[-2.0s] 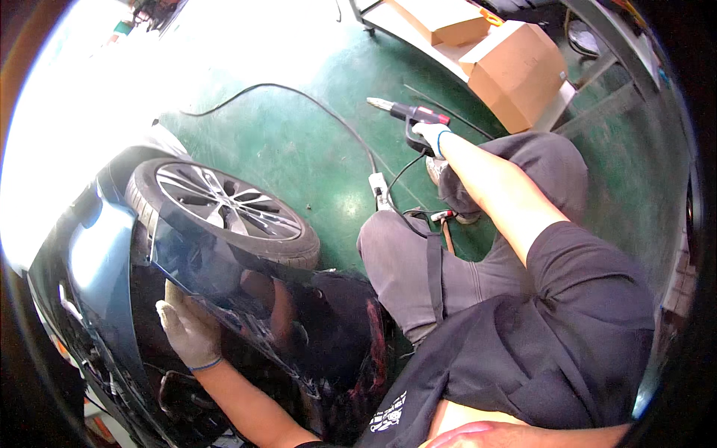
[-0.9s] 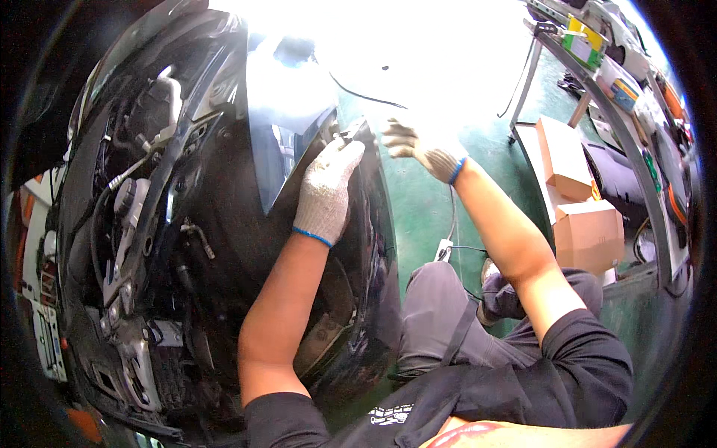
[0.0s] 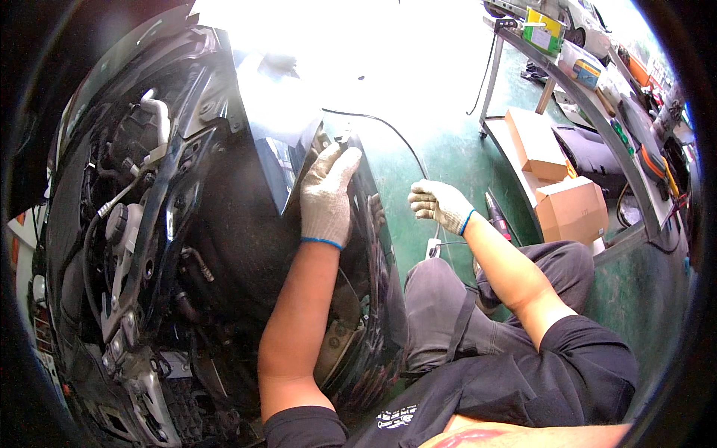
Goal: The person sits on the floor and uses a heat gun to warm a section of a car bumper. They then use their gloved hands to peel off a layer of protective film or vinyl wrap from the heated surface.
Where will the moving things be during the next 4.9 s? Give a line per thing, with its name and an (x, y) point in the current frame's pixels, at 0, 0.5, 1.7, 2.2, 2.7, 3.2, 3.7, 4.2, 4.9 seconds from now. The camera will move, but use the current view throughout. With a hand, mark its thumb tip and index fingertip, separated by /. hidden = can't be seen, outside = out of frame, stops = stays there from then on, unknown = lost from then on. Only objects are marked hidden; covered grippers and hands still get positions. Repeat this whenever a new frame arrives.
glossy black car bumper: (381, 258) (382, 259) (383, 283) (379, 291) (381, 295) (381, 297) (381, 297) (382, 299) (380, 290)
left hand: (349, 157)/(345, 148) (332, 159)/(337, 150) (337, 149)/(340, 144) (337, 150)/(340, 143) (334, 144)/(339, 137) (339, 143)/(346, 139) (335, 149)/(335, 142) (345, 149)/(345, 145) (341, 154)/(336, 141)
right hand: (423, 181)/(416, 190) (386, 130)/(369, 135) (424, 225)/(413, 230) (370, 184)/(359, 170) (374, 184)/(359, 173) (372, 183)/(359, 175) (372, 187)/(360, 173) (372, 188)/(360, 173) (364, 171)/(352, 155)

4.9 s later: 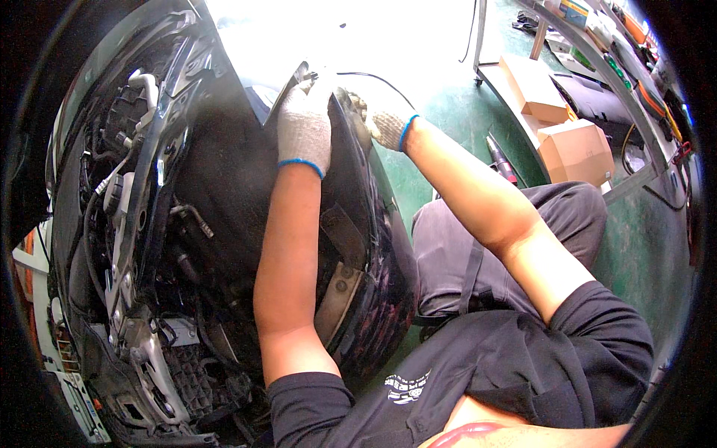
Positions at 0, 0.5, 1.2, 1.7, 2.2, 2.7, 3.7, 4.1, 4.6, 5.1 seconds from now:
glossy black car bumper: (384, 230) (386, 231) (384, 223) (382, 221) (385, 211) (383, 216) (384, 217) (381, 219) (381, 222) (387, 222)
left hand: (328, 91)/(322, 82) (320, 82)/(325, 80) (327, 80)/(311, 69) (328, 81)/(310, 68) (333, 85)/(314, 67) (335, 84)/(314, 66) (333, 90)/(316, 69) (334, 90)/(316, 68) (331, 91)/(306, 72) (331, 87)/(314, 68)
right hand: (356, 113)/(342, 99) (339, 96)/(331, 98) (353, 90)/(346, 100) (357, 92)/(341, 97) (358, 91)/(344, 96) (356, 91)/(345, 99) (353, 96)/(339, 103) (355, 92)/(340, 99) (357, 94)/(339, 102) (334, 89)/(335, 82)

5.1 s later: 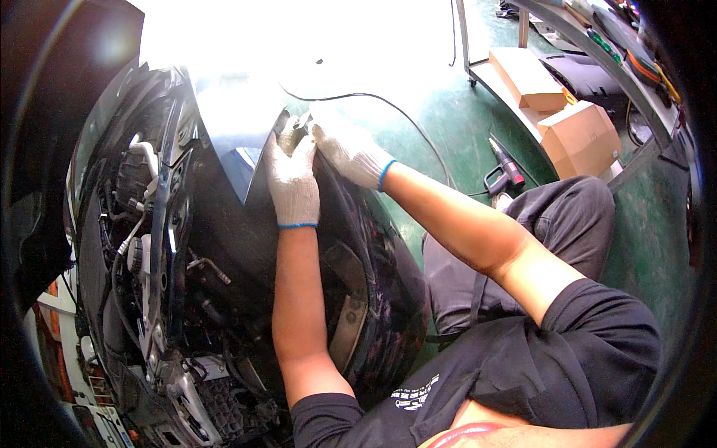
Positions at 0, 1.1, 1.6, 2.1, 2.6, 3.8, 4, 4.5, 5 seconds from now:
glossy black car bumper: (384, 255) (376, 233) (367, 233) (376, 256) (379, 252) (380, 250) (377, 250) (384, 254) (384, 256)
left hand: (310, 136)/(293, 118) (303, 143)/(281, 124) (325, 155)/(303, 150) (332, 135)/(328, 126) (322, 134)/(327, 128) (322, 133)/(326, 122) stops
right hand: (315, 137)/(316, 126) (333, 118)/(319, 119) (341, 124)/(328, 129) (344, 142)/(332, 131) (340, 137)/(317, 126) (339, 140)/(320, 121) (334, 141)/(315, 121) (333, 117)/(320, 118) (337, 113)/(331, 108)

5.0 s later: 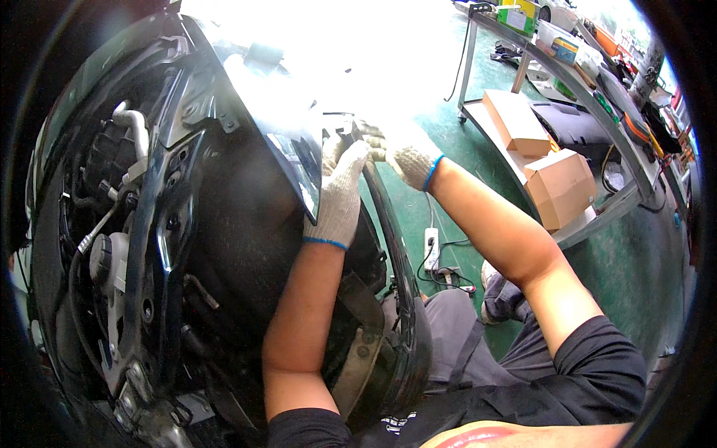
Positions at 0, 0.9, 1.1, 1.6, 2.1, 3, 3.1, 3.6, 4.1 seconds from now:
left hand: (363, 146)/(359, 134) (347, 162)/(344, 143) (343, 150)/(344, 133) (351, 146)/(349, 135) (346, 160)/(347, 145) (348, 156)/(336, 131) (349, 153)/(341, 131) (365, 143)/(362, 126) (363, 142)/(357, 125)
right hand: (370, 128)/(357, 121) (408, 209)/(398, 190) (414, 208)/(403, 194) (364, 159)/(354, 144) (381, 169)/(372, 148) (393, 195)/(384, 171) (393, 194)/(384, 171) (383, 158)/(371, 137) (380, 145)/(366, 122)

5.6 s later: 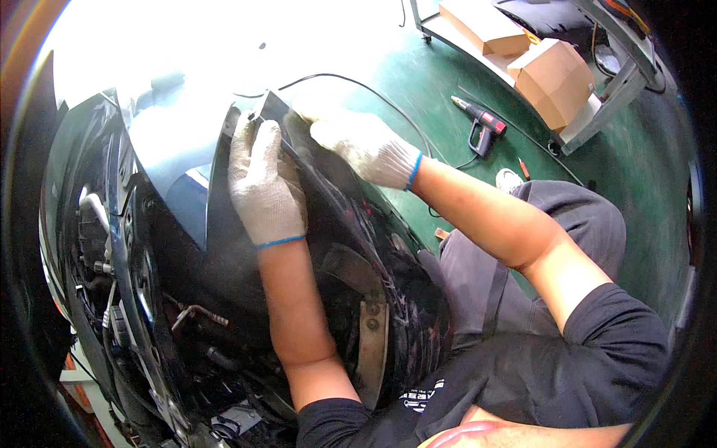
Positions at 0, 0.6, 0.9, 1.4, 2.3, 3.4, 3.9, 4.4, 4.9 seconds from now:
left hand: (264, 133)/(255, 116) (272, 130)/(260, 110) (268, 133)/(253, 113) (268, 129)/(243, 117) (270, 129)/(241, 112) (268, 129)/(243, 113) (267, 129)/(244, 110) stops
right hand: (320, 138)/(305, 115) (315, 138)/(304, 114) (319, 155)/(310, 123) (309, 154)/(305, 116) (286, 142)/(274, 96) (352, 192)/(345, 146) (284, 148)/(272, 105) (294, 149)/(280, 101) (313, 149)/(302, 115)

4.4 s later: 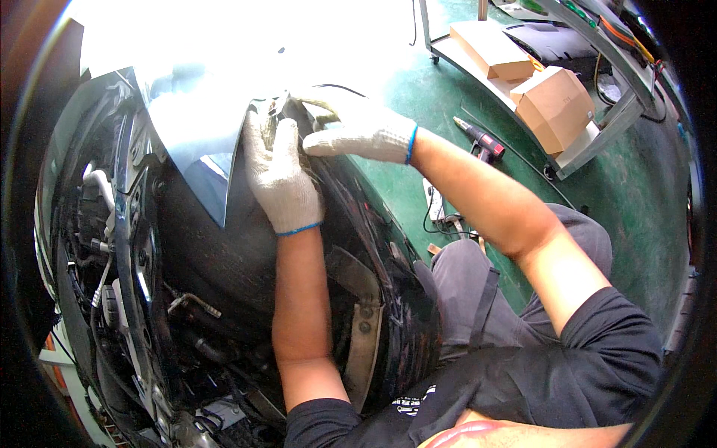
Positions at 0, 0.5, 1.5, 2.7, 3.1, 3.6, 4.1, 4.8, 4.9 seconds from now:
black and red heat gun: (483, 140) (483, 140) (483, 140) (483, 140) (483, 140) (483, 140) (482, 137) (474, 155) (476, 145)
glossy black car bumper: (390, 249) (387, 248) (396, 265) (380, 259) (354, 247) (335, 239) (337, 218) (371, 227) (375, 230)
left hand: (289, 123)/(269, 99) (289, 124)/(269, 104) (284, 124)/(262, 109) (272, 126)/(276, 112) (268, 135)/(253, 119) (255, 147)/(217, 146) (260, 154)/(218, 156) (283, 132)/(262, 104) (282, 126)/(264, 103)
right hand: (309, 148)/(299, 102) (327, 150)/(318, 118) (323, 183)/(316, 132) (413, 222)/(411, 200) (463, 188)/(463, 188) (478, 175)/(489, 185) (475, 168)/(478, 178) (488, 169)/(489, 175) (492, 159)/(494, 165)

